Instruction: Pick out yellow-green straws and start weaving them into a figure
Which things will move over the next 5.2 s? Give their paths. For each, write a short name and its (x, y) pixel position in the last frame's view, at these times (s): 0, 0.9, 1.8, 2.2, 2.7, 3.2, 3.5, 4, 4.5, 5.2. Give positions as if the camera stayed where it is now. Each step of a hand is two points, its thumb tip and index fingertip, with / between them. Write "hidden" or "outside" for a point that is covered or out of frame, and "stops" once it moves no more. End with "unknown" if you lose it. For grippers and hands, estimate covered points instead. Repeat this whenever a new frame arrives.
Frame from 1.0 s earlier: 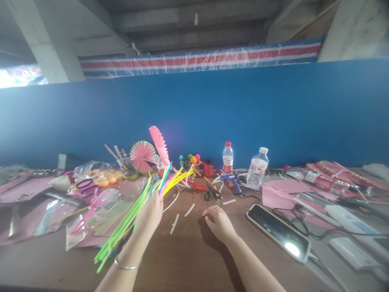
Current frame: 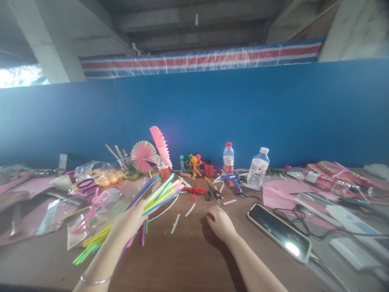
bundle of multicolored pipe cleaners: (137, 213) (133, 217) (133, 220) (133, 219) (170, 215) (180, 211) (181, 209) (182, 209) stops
left hand: (143, 216)/(144, 206) (141, 212)/(137, 211) (141, 217)/(141, 214) (141, 214)/(142, 210) (164, 220)/(176, 205) (195, 214)/(191, 199) (191, 210)/(198, 199) (191, 208)/(186, 195) (184, 207)/(189, 200) (187, 209)/(190, 199)
right hand: (210, 217)/(208, 218) (211, 216)/(208, 218) (211, 216)/(208, 218) (211, 216)/(208, 218) (208, 219)/(204, 203) (212, 213)/(207, 209) (205, 221)/(199, 206) (207, 215)/(204, 214) (213, 215)/(206, 211) (209, 215)/(204, 216)

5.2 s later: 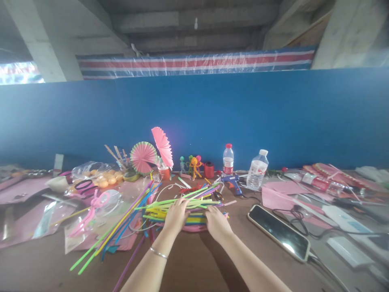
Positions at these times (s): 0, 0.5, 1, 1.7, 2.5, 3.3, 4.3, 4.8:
bunch of yellow-green pipe cleaners: hidden hidden (200, 201) (200, 203) (198, 211) (258, 201) (191, 221) (192, 219)
kinked yellow-green pipe cleaner: hidden hidden hidden hidden hidden (238, 158) (174, 197) (172, 196)
left hand: (187, 210)/(190, 200) (186, 209)/(189, 207) (184, 210)/(187, 199) (184, 202)/(185, 203) (174, 197)/(175, 200) (186, 205)/(190, 202) (182, 198)/(183, 200) (179, 197)/(180, 198)
right hand: (209, 216)/(204, 217) (203, 204)/(201, 206) (214, 203)/(209, 195) (209, 204)/(208, 206) (209, 204)/(205, 205) (228, 194)/(227, 193) (205, 209)/(200, 210) (206, 207)/(203, 209)

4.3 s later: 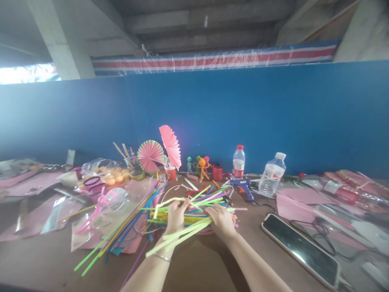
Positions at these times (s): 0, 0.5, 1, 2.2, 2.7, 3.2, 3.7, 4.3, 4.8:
bunch of yellow-green pipe cleaners: (198, 225) (199, 224) (209, 219) (250, 203) (250, 201) (247, 201) (246, 201) (227, 210) (198, 226)
kinked yellow-green pipe cleaner: (181, 200) (179, 198) (164, 194) (132, 210) stops
left hand: (189, 201)/(189, 203) (186, 199)/(187, 200) (170, 193)/(171, 195) (188, 208)/(195, 208) (195, 213)/(197, 213) (195, 215)/(201, 208) (194, 214)/(195, 216) (187, 202)/(186, 202) (190, 201)/(189, 207)
right hand: (213, 214)/(207, 214) (214, 212)/(211, 214) (220, 207)/(218, 198) (240, 198)/(235, 203) (238, 198)/(234, 203) (237, 198)/(232, 202) (235, 199)/(232, 203) (230, 202)/(229, 202) (206, 215)/(201, 211)

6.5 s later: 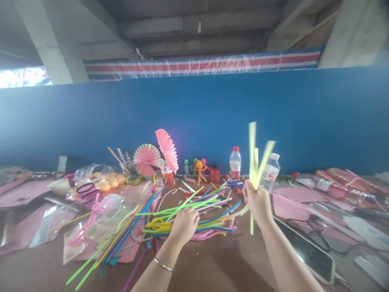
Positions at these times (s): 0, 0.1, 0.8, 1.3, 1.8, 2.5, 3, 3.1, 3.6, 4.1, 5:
bundle of multicolored pipe cleaners: (188, 219) (189, 219) (188, 219) (188, 218) (187, 218) (183, 219) (184, 217) (184, 216) (184, 219) (183, 219) (144, 207)
bunch of yellow-green pipe cleaners: (255, 182) (254, 181) (248, 173) (249, 174) (259, 175) (249, 174) (247, 186) (248, 184) (257, 179) (258, 183) (233, 210)
left hand: (197, 215)/(197, 220) (198, 215)/(197, 220) (196, 215)/(196, 220) (203, 236)/(196, 199) (203, 239)/(196, 200) (192, 219)/(190, 216) unknown

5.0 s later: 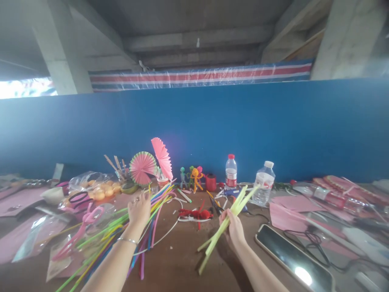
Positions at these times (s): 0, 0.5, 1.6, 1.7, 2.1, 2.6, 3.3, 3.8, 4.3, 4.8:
bunch of yellow-green pipe cleaners: (229, 221) (219, 216) (202, 217) (207, 220) (209, 223) (215, 220) (211, 224) (209, 224) (204, 224) (193, 216)
left hand: (147, 203)/(150, 194) (214, 227)/(213, 228) (207, 221)/(208, 223) (209, 225)/(209, 229) (209, 230)/(209, 236) (205, 224)/(209, 232) (209, 241)/(213, 233) (209, 237)/(214, 230) (209, 228)/(210, 223) (199, 214)/(200, 216)
right hand: (227, 209)/(224, 219) (213, 214)/(212, 218) (208, 225)/(205, 210) (208, 225)/(200, 216) (220, 212)/(212, 205) (237, 205)/(232, 199) (224, 209)/(218, 205) (214, 219)/(208, 212) (213, 214)/(214, 208) (228, 207)/(230, 205)

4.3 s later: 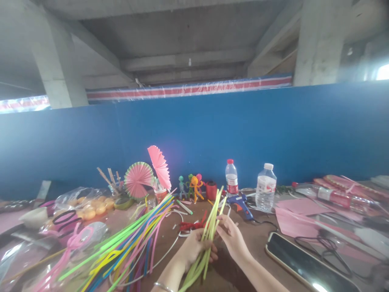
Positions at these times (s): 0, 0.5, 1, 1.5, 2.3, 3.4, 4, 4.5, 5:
bunch of yellow-green pipe cleaners: (208, 238) (195, 229) (192, 235) (197, 240) (199, 252) stops
yellow-green pipe cleaner: (217, 223) (222, 230) (226, 240) (212, 226) (208, 222) (198, 216) (203, 207) (206, 202) (196, 209)
left hand: (213, 242)/(214, 236) (202, 226)/(203, 229) (197, 228)/(195, 217) (208, 229)/(210, 239) (205, 226)/(206, 228) (202, 222)/(194, 210) (207, 226)/(206, 226) (210, 232)/(212, 237) (206, 229)/(205, 230)
right hand: (217, 226)/(217, 219) (232, 216)/(234, 214) (227, 218)/(225, 216) (220, 225)/(216, 218) (214, 231)/(215, 238) (206, 240)/(207, 244) (206, 238)/(207, 244) (209, 232)/(212, 240) (207, 237)/(209, 247)

